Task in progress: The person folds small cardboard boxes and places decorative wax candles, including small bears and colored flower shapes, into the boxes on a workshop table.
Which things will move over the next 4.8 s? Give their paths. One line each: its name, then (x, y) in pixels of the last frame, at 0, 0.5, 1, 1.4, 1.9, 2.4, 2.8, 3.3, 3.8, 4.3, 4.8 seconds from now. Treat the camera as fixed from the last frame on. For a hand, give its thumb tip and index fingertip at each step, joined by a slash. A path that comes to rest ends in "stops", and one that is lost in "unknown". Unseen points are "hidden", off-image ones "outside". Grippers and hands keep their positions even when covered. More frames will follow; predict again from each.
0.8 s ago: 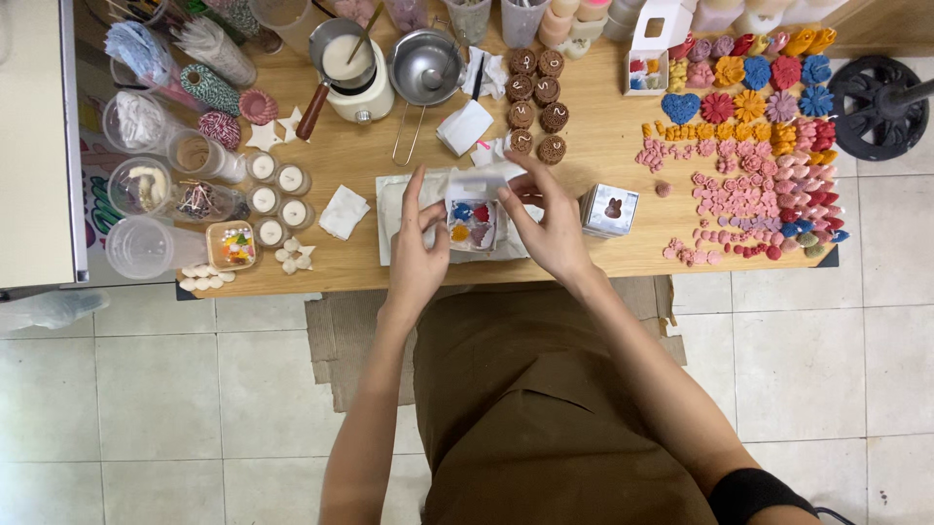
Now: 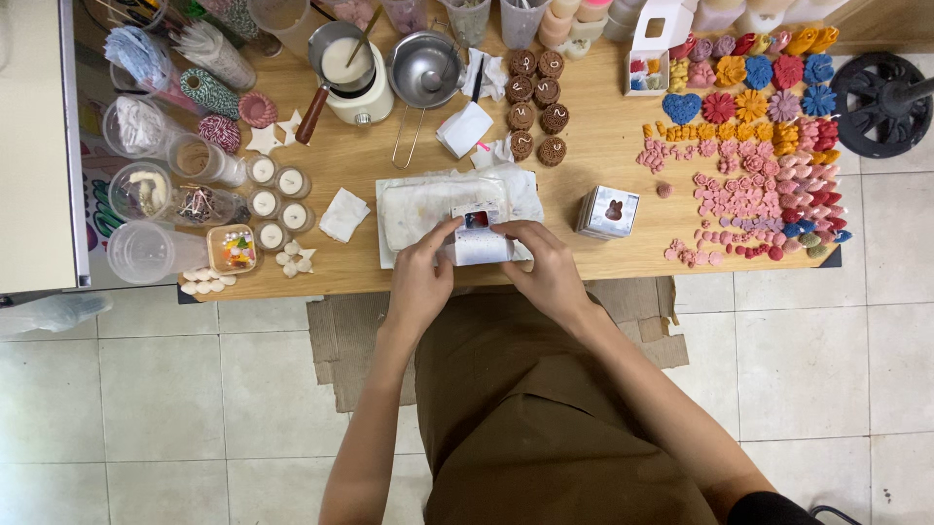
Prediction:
small white window box of colored candles: (479, 238) (476, 240) (474, 242) (474, 241) (471, 243) (484, 239) (489, 236) (487, 231) (479, 228) (486, 233) (523, 261)
left hand: (440, 254)/(458, 214) (436, 265)/(456, 221) (436, 266)/(454, 227) (442, 257)/(454, 230) (443, 264)/(463, 228) (457, 259)/(459, 235) (457, 258)/(458, 236) (461, 256)/(459, 232) (464, 257)/(459, 220) (482, 260)/(471, 202) (499, 287)/(523, 227)
right hand: (506, 260)/(497, 228) (499, 271)/(494, 234) (497, 278)/(493, 243) (485, 284)/(493, 243) (455, 284)/(490, 232) (498, 277)/(496, 216) (490, 271)/(509, 215) (495, 261)/(517, 206) (495, 266)/(506, 203) (513, 235)/(514, 226) (560, 282)/(548, 196)

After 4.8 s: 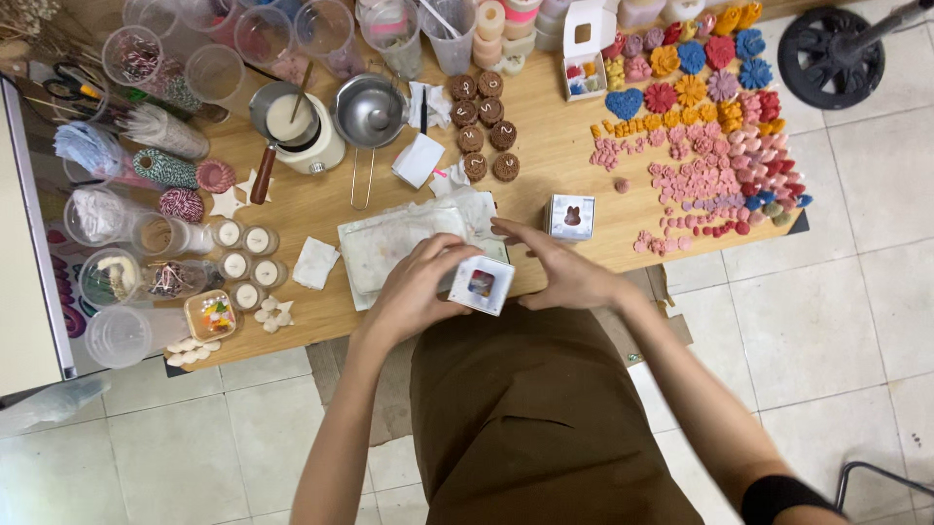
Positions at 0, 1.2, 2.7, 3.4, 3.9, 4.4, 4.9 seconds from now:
small white window box of colored candles: (482, 284) (561, 218) (559, 221) (562, 223) (560, 221) (558, 208) (558, 208)
open white box of colored candles: (585, 67) (585, 67) (585, 67) (585, 67) (585, 67) (574, 65) (564, 76)
left hand: (464, 313)/(476, 253) (486, 309)/(481, 264) (569, 251)/(553, 226) (568, 253)/(563, 229) (566, 243)/(550, 211) (494, 276)/(487, 250) (485, 281)/(479, 253)
right hand: (523, 299)/(495, 219) (563, 250)/(576, 193) (572, 256)/(563, 215) (567, 256)/(568, 218) (582, 237)/(598, 182) (553, 103)/(600, 67) (546, 114)/(591, 73)

